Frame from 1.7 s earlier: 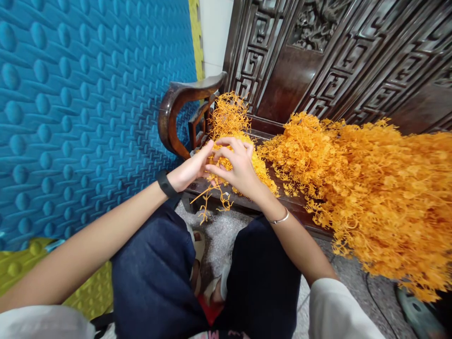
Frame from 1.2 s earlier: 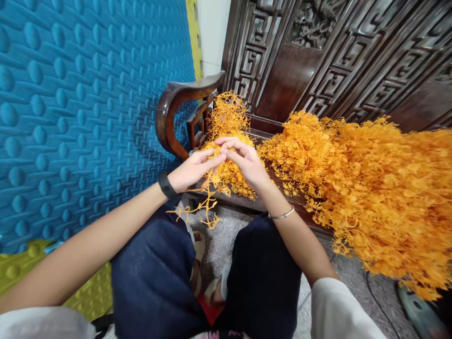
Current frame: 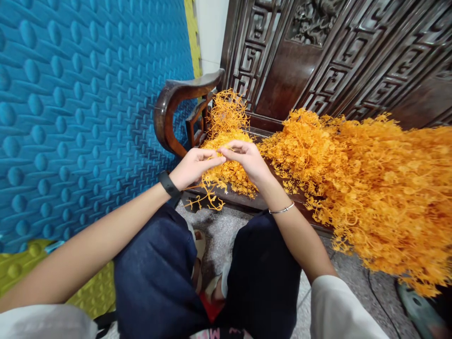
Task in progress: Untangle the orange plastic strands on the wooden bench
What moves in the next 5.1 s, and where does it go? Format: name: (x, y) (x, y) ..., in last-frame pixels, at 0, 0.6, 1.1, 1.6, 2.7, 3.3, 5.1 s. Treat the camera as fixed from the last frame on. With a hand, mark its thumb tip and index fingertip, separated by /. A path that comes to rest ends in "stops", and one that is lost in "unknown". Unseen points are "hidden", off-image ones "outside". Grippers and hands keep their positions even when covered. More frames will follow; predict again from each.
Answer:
orange plastic branched sprig: (208, 188) (213, 197) (208, 188) (209, 185) (207, 187) (210, 185) hidden
left hand: (226, 160)/(209, 169) (227, 158)/(209, 173) (218, 148)/(221, 161) (212, 142)/(221, 150) (216, 149)/(206, 160) (218, 146)/(207, 161) unknown
right hand: (220, 150)/(221, 153) (273, 128)/(269, 130) (251, 143)/(250, 139) (232, 137)/(230, 144) (216, 148)/(220, 147) (269, 131)/(270, 133) (190, 188)/(189, 184)

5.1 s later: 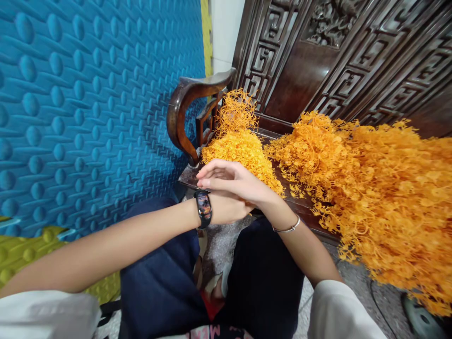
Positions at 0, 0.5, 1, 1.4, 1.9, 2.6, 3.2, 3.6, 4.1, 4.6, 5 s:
orange plastic branched sprig: hidden (217, 191) (228, 191) (242, 208) (222, 174) (231, 186) (224, 183) (222, 176) (214, 156) (223, 172) (223, 156)
right hand: (200, 185)/(199, 181) (153, 267)/(150, 245) (208, 160)/(199, 160) (254, 130)/(243, 137) (232, 166)/(234, 158) (251, 135)/(252, 138) (256, 139)/(253, 138) (239, 143)/(238, 132) (223, 155)/(228, 152) (227, 150)/(232, 154) (232, 134)/(234, 141)

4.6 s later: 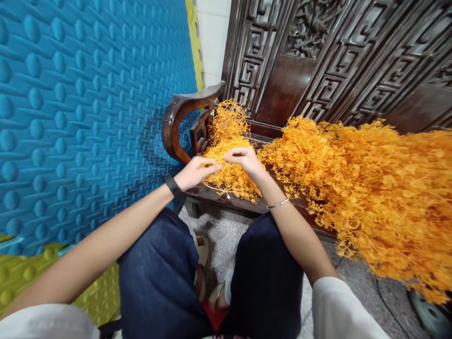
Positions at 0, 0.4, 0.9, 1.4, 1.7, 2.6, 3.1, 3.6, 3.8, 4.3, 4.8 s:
orange plastic branched sprig: (218, 179) (217, 164) (216, 159) (198, 157) (199, 164) (204, 164) (209, 169) (208, 177) (206, 174) (212, 181) (210, 170)
left hand: (223, 168)/(215, 175) (222, 155)/(216, 163) (224, 148)/(217, 153) (209, 154)/(205, 165) (210, 156)/(207, 162) (212, 149)/(208, 160) (220, 162)/(217, 155) (215, 150)/(206, 167) (209, 152)/(207, 165) (217, 156)/(217, 164) (212, 150)/(213, 156)
right hand: (220, 158)/(225, 161) (224, 142)/(227, 149) (222, 131)/(223, 144) (276, 128)/(276, 134) (244, 139)/(245, 138) (203, 162)/(211, 162) (213, 154)/(216, 152) (245, 128)/(246, 132) (263, 132)/(263, 131) (246, 144)/(244, 134) (212, 164)/(219, 165)

